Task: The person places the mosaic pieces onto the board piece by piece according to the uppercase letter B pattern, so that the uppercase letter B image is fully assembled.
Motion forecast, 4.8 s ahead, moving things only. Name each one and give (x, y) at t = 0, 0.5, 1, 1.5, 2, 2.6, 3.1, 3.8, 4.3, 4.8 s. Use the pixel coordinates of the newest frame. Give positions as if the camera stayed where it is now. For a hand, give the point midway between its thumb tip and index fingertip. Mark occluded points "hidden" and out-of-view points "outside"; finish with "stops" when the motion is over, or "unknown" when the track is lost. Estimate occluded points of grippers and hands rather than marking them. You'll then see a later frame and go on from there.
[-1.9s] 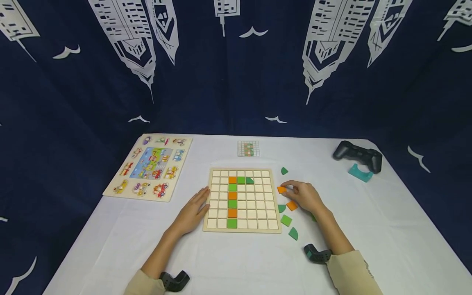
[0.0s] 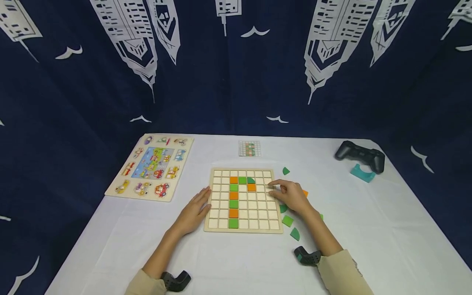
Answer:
dark green quarter-circle tile: (283, 208) (283, 208) (285, 205) (259, 197) (251, 196) stops
light green square tile: (322, 217) (322, 217) (322, 217) (322, 217) (322, 217) (322, 217) (322, 217) (322, 217) (314, 213) (265, 203)
right hand: (274, 188) (287, 207) (288, 206) (262, 196) (255, 195) (256, 190) (264, 187) (318, 210) (318, 214) (270, 205)

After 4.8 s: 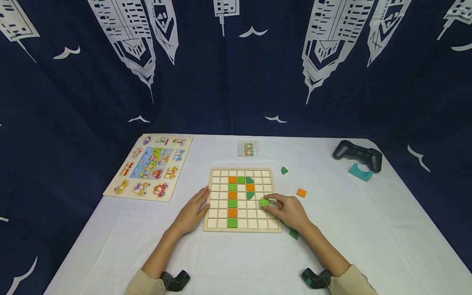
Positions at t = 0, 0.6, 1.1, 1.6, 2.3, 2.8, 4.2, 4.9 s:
light green square tile: (264, 202) (242, 194) stops
orange square tile: (293, 204) (293, 204) (293, 204) (293, 204) (292, 204) (269, 202) (242, 204) (242, 204)
right hand: (269, 204) (246, 195) (255, 195) (251, 200) (296, 205) (275, 203) (263, 203) (297, 234)

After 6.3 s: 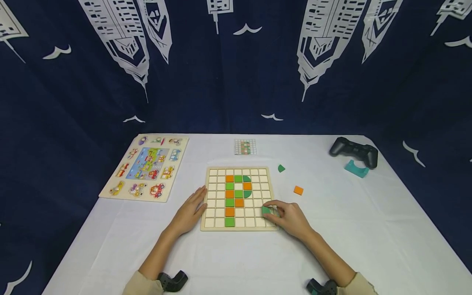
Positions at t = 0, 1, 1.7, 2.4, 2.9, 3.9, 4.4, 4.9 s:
dark green quarter-circle tile: (266, 211) (248, 203) stops
light green square tile: hidden hidden (283, 218) (285, 216) (258, 211) (249, 212) stops
orange square tile: (299, 190) (299, 190) (299, 190) (299, 190) (299, 190) (299, 190) (299, 190) (287, 191)
right hand: (269, 212) (252, 203) (287, 214) (293, 217) (266, 212) (263, 207) (298, 191) (292, 189)

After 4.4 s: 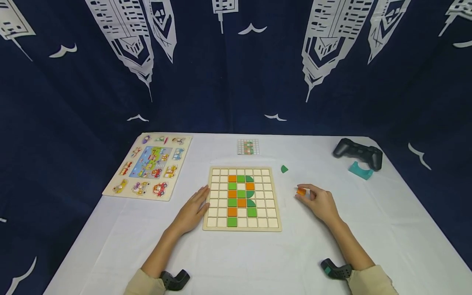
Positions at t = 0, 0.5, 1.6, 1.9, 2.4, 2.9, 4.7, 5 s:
orange square tile: (302, 191) (290, 191) stops
dark green quarter-circle tile: (284, 169) (284, 169) (287, 172) (287, 172) (291, 174) (290, 175) (252, 221) (251, 222)
right hand: (301, 192) (295, 190) (296, 174) (289, 172) (296, 175) (297, 176) (257, 223) (258, 222)

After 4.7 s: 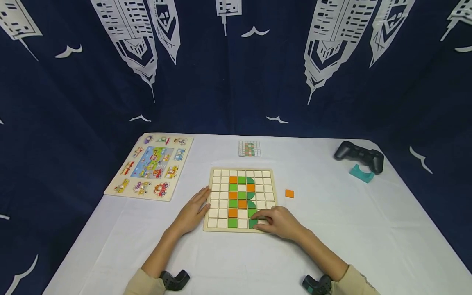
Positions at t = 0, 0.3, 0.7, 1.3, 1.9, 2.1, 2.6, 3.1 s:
orange square tile: (289, 193) (289, 193) (289, 193) (290, 193) (289, 194) (287, 195) (247, 217) hidden
right hand: (258, 224) (258, 224) (270, 212) (296, 194) (295, 195) (291, 196) (252, 219) unknown

